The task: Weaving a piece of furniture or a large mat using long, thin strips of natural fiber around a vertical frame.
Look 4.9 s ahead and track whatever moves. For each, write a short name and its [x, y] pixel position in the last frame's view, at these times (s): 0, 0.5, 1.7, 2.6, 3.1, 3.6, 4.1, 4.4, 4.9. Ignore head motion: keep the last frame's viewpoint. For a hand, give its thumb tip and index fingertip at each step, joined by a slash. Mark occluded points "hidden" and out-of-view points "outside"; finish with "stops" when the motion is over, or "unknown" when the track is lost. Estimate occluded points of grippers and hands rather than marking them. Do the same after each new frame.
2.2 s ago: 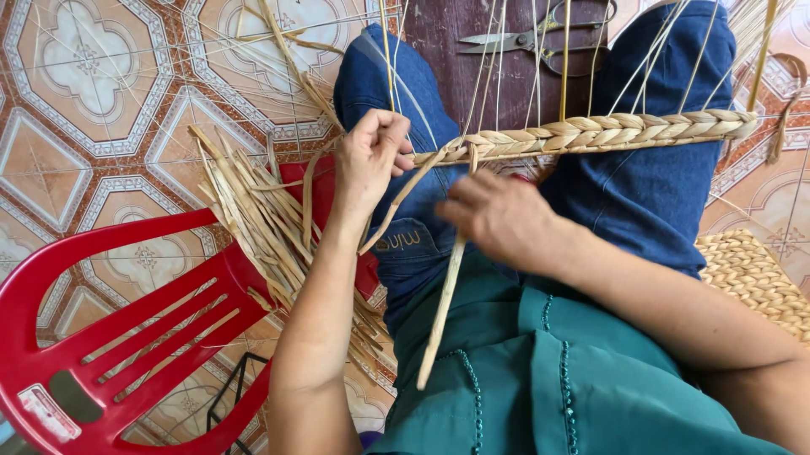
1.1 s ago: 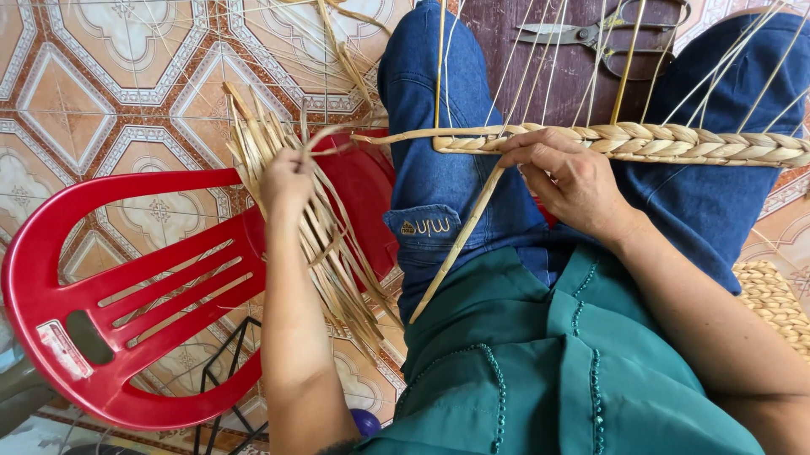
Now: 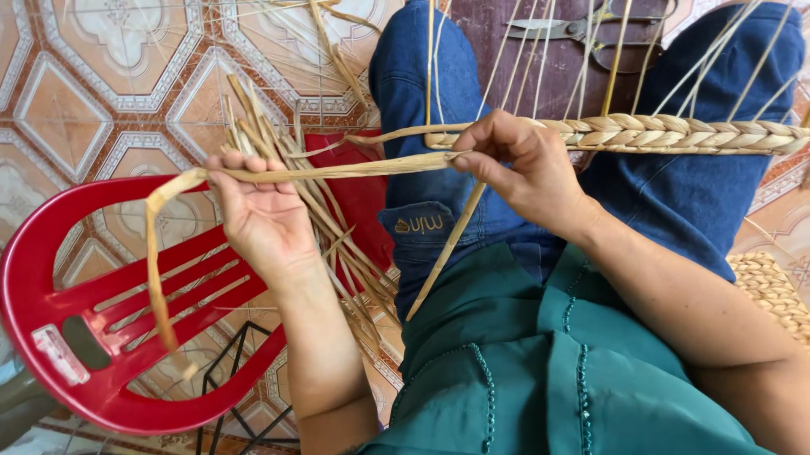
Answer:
long dried fiber strip: [253, 176] [389, 124] [379, 121] [361, 78] [466, 12] [358, 103] [335, 135] [397, 118] [392, 72]
left hand: [209, 175]/[215, 158] [442, 158]/[441, 120] [495, 133]/[487, 125] [458, 119]/[450, 111] [475, 103]/[483, 108] [442, 133]/[438, 111] [442, 141]/[449, 123] [414, 142]/[410, 121] [425, 101]/[421, 106]
right hand: [459, 164]/[461, 155] [495, 140]/[495, 132] [515, 157]/[526, 146] [469, 134]/[473, 119] [494, 114]/[495, 106] [479, 123]/[475, 113] [492, 90]/[491, 85] [446, 136]/[444, 120] [454, 120]/[458, 101]

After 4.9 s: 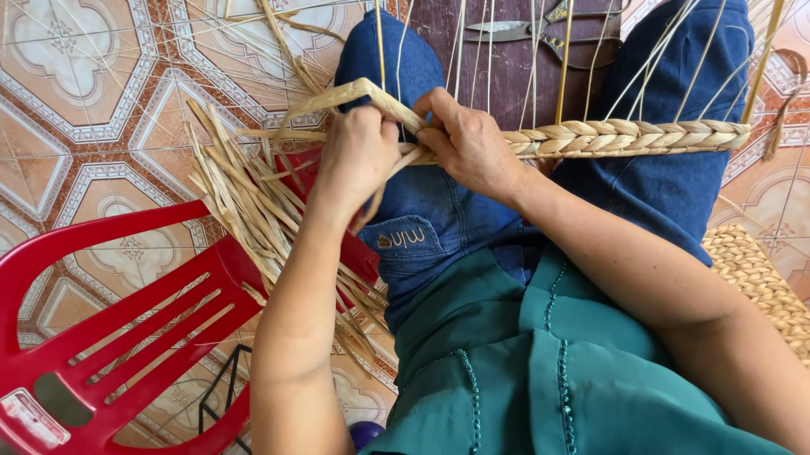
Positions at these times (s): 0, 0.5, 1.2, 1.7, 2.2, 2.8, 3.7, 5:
long dried fiber strip: [354, 90] [318, 75] [312, 108] [341, 139] [344, 143] [310, 88] [382, 75] [297, 143]
left hand: [390, 115]/[387, 120] [358, 84]/[391, 94] [402, 141]/[382, 124] [426, 176]/[396, 164] [413, 167]/[399, 148] [374, 160]/[365, 158] [395, 141]/[402, 130] [372, 216]/[369, 217]
right hand: [420, 132]/[422, 114] [422, 119]/[425, 118] [411, 137]/[415, 131] [421, 134]/[426, 130] [424, 133]/[427, 114] [385, 135]/[390, 126] [407, 129]/[417, 112] [365, 170]/[371, 148]

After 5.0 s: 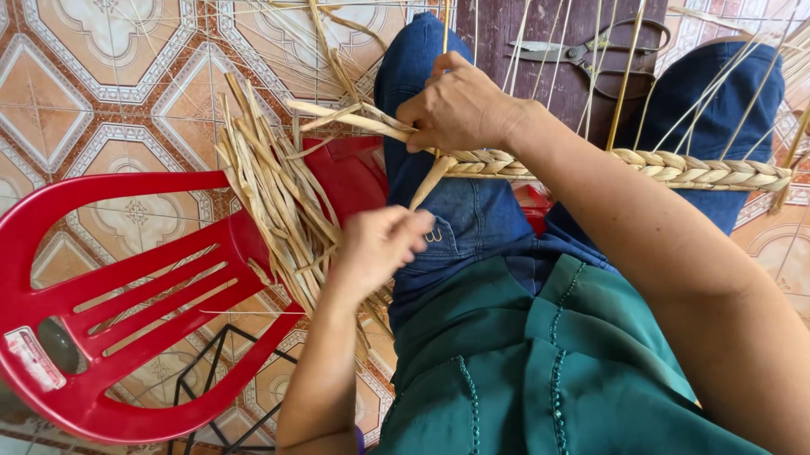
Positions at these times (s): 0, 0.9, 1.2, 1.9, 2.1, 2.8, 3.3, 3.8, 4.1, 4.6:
wire weaving frame with braided fiber edge: [607, 167] [621, 165] [647, 158] [649, 163] [648, 161] [620, 157] stops
long dried fiber strip: [348, 116] [392, 126] [390, 134] [404, 121] [457, 70] [517, 175] [522, 232] [581, 205] [595, 201] [582, 144]
left hand: [414, 203]/[408, 203] [422, 139]/[427, 138] [450, 147]/[455, 136] [473, 146]/[474, 146] [474, 135]/[472, 143] [453, 124]/[441, 122] [454, 129]/[465, 111] [470, 129]/[470, 119] [465, 128]/[466, 119] [464, 122]/[464, 118]
right hand: [411, 155]/[421, 134] [410, 134]/[418, 121] [431, 127]/[425, 117] [479, 103]/[483, 81] [483, 105]/[482, 74] [552, 212]/[538, 205] [486, 156]/[492, 127] [498, 127]/[498, 110] [501, 129]/[499, 130] [522, 156]/[507, 140]

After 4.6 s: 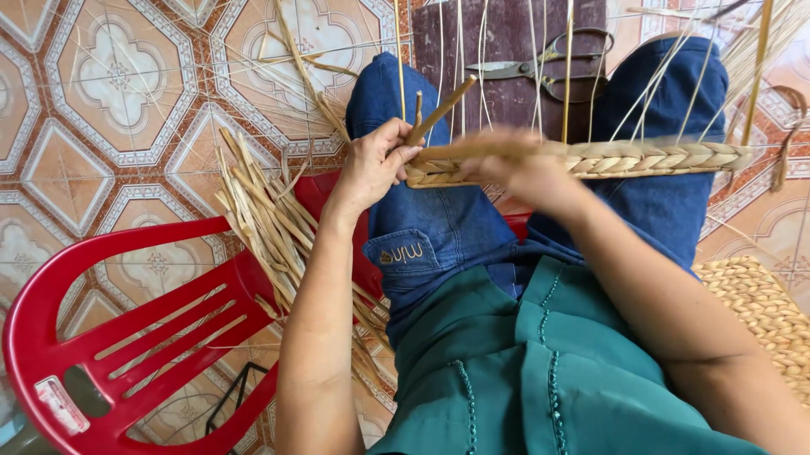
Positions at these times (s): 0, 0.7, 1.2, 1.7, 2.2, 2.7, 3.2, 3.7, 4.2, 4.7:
long dried fiber strip: [519, 150] [447, 274] [439, 297] [453, 293] [464, 289] [541, 114] [522, 75] [512, 81] [520, 167] [522, 165]
left hand: [417, 146]/[418, 142] [416, 143]/[416, 140] [416, 140]/[419, 139] [438, 145]/[439, 139] [426, 136]/[426, 134] [431, 142]/[428, 137] [440, 143]/[437, 143] [450, 152]/[449, 152] [449, 136]/[451, 142] [458, 137]/[448, 126]
right hand: [468, 169]/[454, 157] [449, 203]/[435, 204] [431, 149]/[433, 144] [441, 166]/[456, 137] [466, 164]/[461, 150] [487, 122]/[481, 118] [460, 130]/[457, 125] [482, 123]/[475, 100] [521, 167]/[543, 159] [529, 164]/[538, 149]

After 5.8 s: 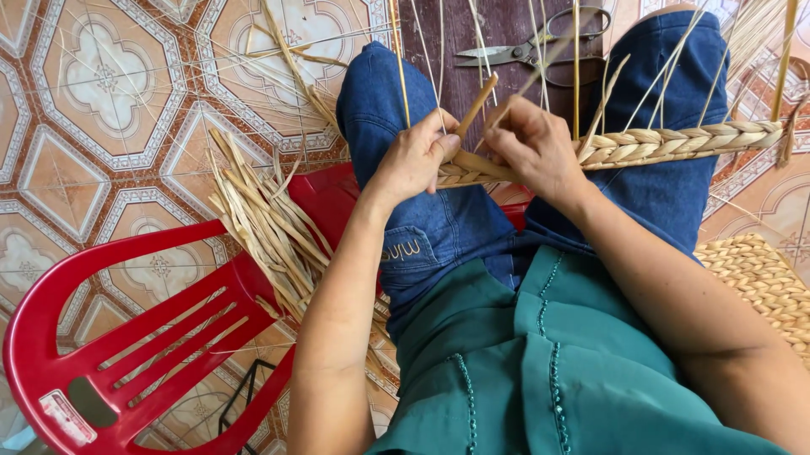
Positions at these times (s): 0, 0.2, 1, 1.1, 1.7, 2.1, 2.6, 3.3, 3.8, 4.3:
wire weaving frame with braided fiber edge: [578, 153] [579, 154] [580, 154] [575, 156] [579, 147] [582, 143] [580, 139] [572, 127] [568, 132] [547, 137]
long dried fiber strip: [582, 152] [595, 122] [589, 127] [582, 126] [492, 138] [499, 129] [499, 127] [504, 131] [505, 135] [524, 176]
left hand: [458, 136]/[458, 134] [466, 143]/[468, 143] [417, 140]/[402, 130] [414, 136]/[403, 133] [413, 117]/[411, 122] [418, 118]/[414, 120] [418, 110]/[410, 118] [472, 110]/[465, 97] [463, 107]/[459, 106] [283, 196]/[274, 200]
right hand: [490, 131]/[487, 132] [493, 144]/[490, 123] [508, 152]/[519, 146] [504, 151]/[514, 149] [509, 138]/[513, 137] [514, 129]/[521, 127] [510, 126]/[518, 120] [516, 126]/[524, 118] [522, 131]/[532, 128] [583, 216]/[578, 203]

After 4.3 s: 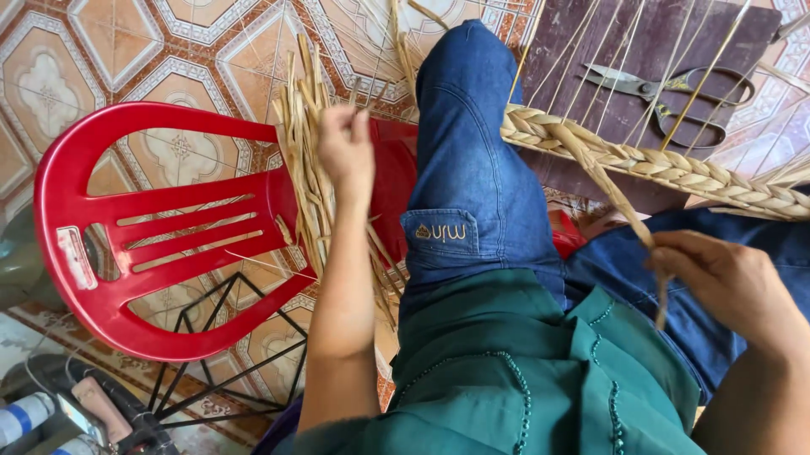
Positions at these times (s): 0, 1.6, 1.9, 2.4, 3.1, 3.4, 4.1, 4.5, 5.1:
wire weaving frame with braided fiber edge: [658, 164] [670, 166] [684, 158] [678, 156] [676, 165] [681, 166] [667, 163] stops
long dried fiber strip: [614, 193] [642, 210] hidden hidden hidden hidden hidden hidden hidden
long dried fiber strip: [353, 126] hidden [789, 215] [772, 204] outside outside [790, 254] [764, 244] outside
left hand: [368, 113]/[356, 113] [576, 113]/[576, 103] [581, 110]/[579, 100] [573, 123]/[571, 110] [599, 122]/[592, 118] [587, 114]/[586, 108] [594, 119]/[604, 114] [602, 101]/[601, 88] [608, 134]/[613, 134]
right hand: [658, 254]/[655, 240] outside [614, 126]/[624, 119] [576, 118]/[594, 115] [663, 105]/[665, 101] [608, 108]/[623, 92] [653, 149]/[668, 143] [626, 164]/[651, 165] [638, 124]/[640, 125]

